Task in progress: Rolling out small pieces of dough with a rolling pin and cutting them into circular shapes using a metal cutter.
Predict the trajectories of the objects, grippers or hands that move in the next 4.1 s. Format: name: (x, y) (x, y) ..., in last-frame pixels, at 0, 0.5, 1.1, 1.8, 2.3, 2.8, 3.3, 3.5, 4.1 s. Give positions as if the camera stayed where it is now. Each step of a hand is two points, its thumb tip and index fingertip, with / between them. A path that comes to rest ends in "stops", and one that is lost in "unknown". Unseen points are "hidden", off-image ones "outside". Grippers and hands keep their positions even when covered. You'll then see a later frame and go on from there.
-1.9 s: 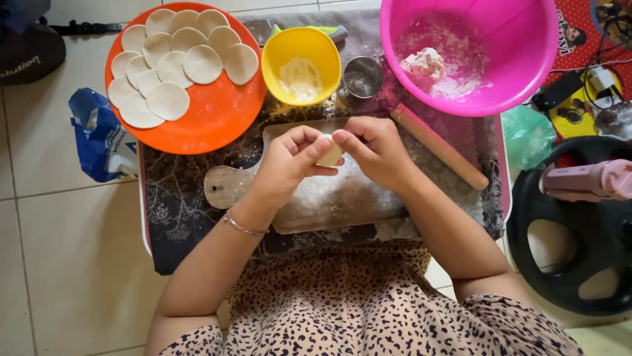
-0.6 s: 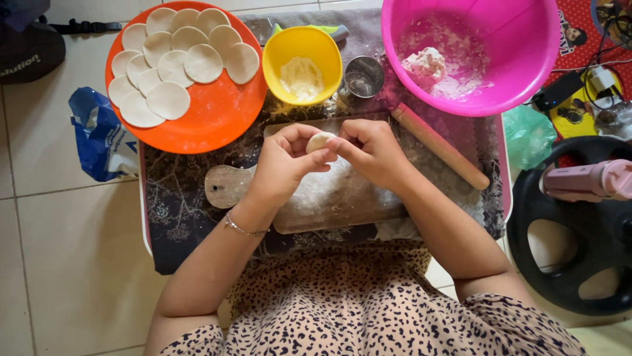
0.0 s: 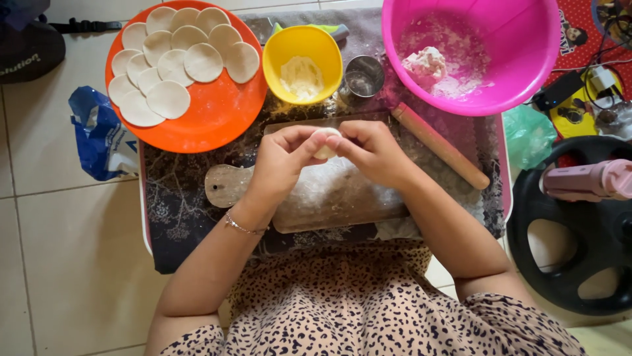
small pale dough piece: (326, 142) (332, 132) (333, 128) (328, 130) (335, 133) (344, 138) (346, 139) (346, 136) (342, 133)
left hand: (324, 135)/(326, 131) (327, 141)/(331, 144) (326, 140)/(326, 136) (331, 144)/(333, 147) (335, 149)/(319, 116) (335, 149)/(330, 129) (334, 146)/(334, 136) (330, 145)/(336, 135) (329, 140)/(326, 133)
right hand: (329, 141)/(341, 157) (337, 132)/(342, 150) (335, 128)/(340, 150) (327, 132)/(336, 150) (338, 138)/(339, 144) (345, 146)/(342, 147) (343, 150)/(343, 152) (342, 146)/(343, 148) (335, 152)/(335, 153)

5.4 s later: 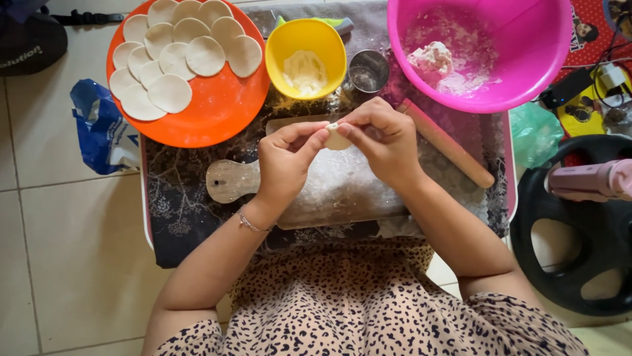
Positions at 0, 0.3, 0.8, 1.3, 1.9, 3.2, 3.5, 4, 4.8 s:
small pale dough piece: (337, 136) (337, 137) (340, 127) (339, 138) (344, 142) (320, 154) (306, 165) (301, 153) (289, 158)
left hand: (329, 133)/(327, 124) (332, 133)/(329, 123) (338, 137)/(330, 119) (339, 139)/(336, 129) (344, 144)/(343, 134) (309, 119)/(327, 154) (294, 116)/(315, 172) (286, 108)/(303, 153) (289, 128)/(313, 91)
right hand: (338, 128)/(340, 125) (335, 128)/(336, 122) (342, 117)/(341, 116) (337, 128)/(335, 122) (334, 132)/(332, 130) (328, 157)/(323, 124) (332, 149)/(326, 127) (337, 135)/(338, 113) (301, 161)/(308, 153)

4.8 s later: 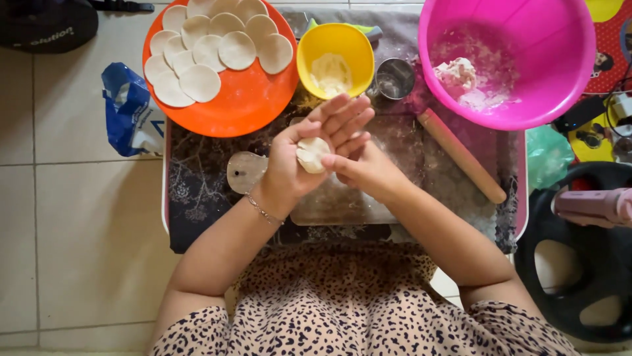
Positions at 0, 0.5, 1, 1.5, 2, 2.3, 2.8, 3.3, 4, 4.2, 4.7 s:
small pale dough piece: (313, 155) (324, 150) (352, 126) (353, 133) (351, 143) (349, 128) (350, 138) (351, 133) (358, 135) (353, 137) (350, 137)
left hand: (317, 125)/(345, 92) (289, 99)/(342, 87) (343, 125)/(341, 113) (350, 134)/(342, 120) (352, 134)/(348, 125) (345, 124)/(341, 112) (347, 130)/(345, 125) (350, 135)/(344, 127) (347, 125)/(347, 124) stops
right hand: (325, 160)/(331, 153) (316, 166)/(332, 129) (359, 120)/(359, 103) (353, 123)/(358, 114) (351, 137)/(353, 126) (356, 121)/(357, 113) (351, 132)/(354, 126) (356, 125)/(355, 129) (349, 127)/(355, 132) (345, 137)/(353, 144) (340, 140)/(350, 151)

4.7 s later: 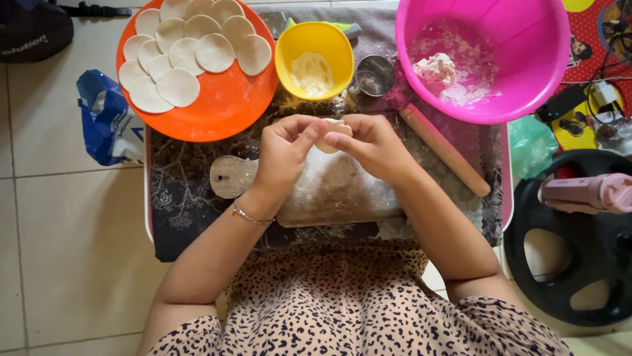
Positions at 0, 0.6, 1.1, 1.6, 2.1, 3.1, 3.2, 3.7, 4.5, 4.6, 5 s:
small pale dough piece: (333, 135) (323, 125) (329, 135) (331, 141) (328, 143) (330, 135) (332, 136) (321, 125) (325, 120) (326, 120) (326, 125)
left hand: (325, 124)/(327, 122) (313, 112)/(315, 104) (328, 125)/(328, 113) (331, 130)/(331, 118) (330, 131)/(330, 120) (328, 133)/(319, 116) (328, 135)/(314, 111) (324, 124)/(316, 106) (324, 117)/(320, 102) (322, 117)/(317, 106) (317, 118)/(316, 112)
right hand: (322, 140)/(333, 149) (329, 128)/(332, 118) (333, 129)/(334, 123) (333, 137)/(336, 124) (330, 136)/(334, 130) (331, 129)/(329, 123) (333, 131)/(333, 130) (334, 124)/(334, 124) (334, 127)/(335, 118) (336, 127)/(335, 119) (331, 131)/(333, 114)

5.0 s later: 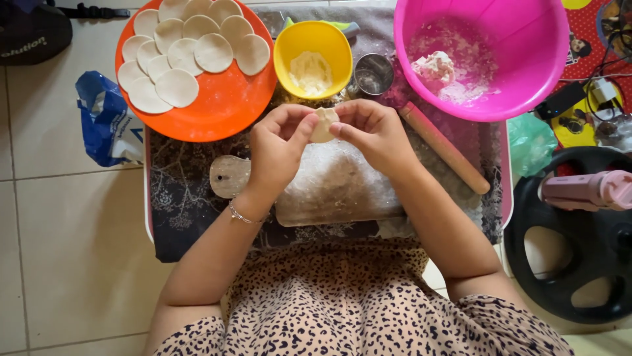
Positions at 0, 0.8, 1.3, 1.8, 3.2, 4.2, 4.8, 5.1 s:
left hand: (315, 118)/(314, 111) (327, 124)/(320, 113) (322, 121)/(317, 112) (326, 124)/(324, 112) (326, 131)/(321, 122) (327, 129)/(321, 115) (329, 130)/(321, 113) (297, 100)/(332, 128)

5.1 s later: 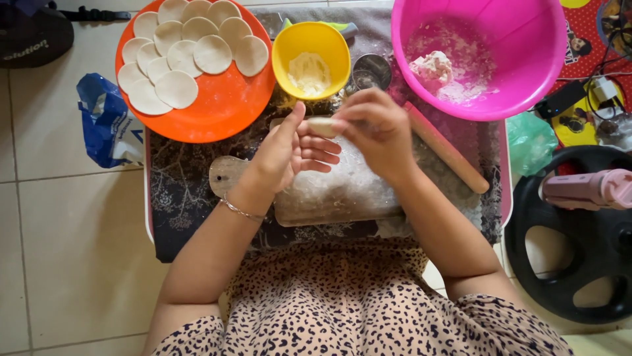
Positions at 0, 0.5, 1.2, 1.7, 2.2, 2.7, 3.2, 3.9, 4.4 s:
small pale dough piece: (324, 128) (312, 119) (320, 124) (327, 141) (330, 133) (333, 131) stops
left hand: (296, 101)/(331, 130) (308, 115)/(302, 96) (317, 120)/(313, 114) (325, 127)/(325, 125) (322, 125)/(322, 119) (324, 130)/(323, 125) (325, 130)/(322, 121) stops
right hand: (329, 126)/(334, 117) (330, 126)/(331, 118) (332, 129)/(333, 123) (327, 136)/(338, 148) (331, 129)/(335, 131) (332, 130)/(336, 127) (329, 127)/(334, 125) (332, 132)/(340, 131) (333, 128)/(337, 124)

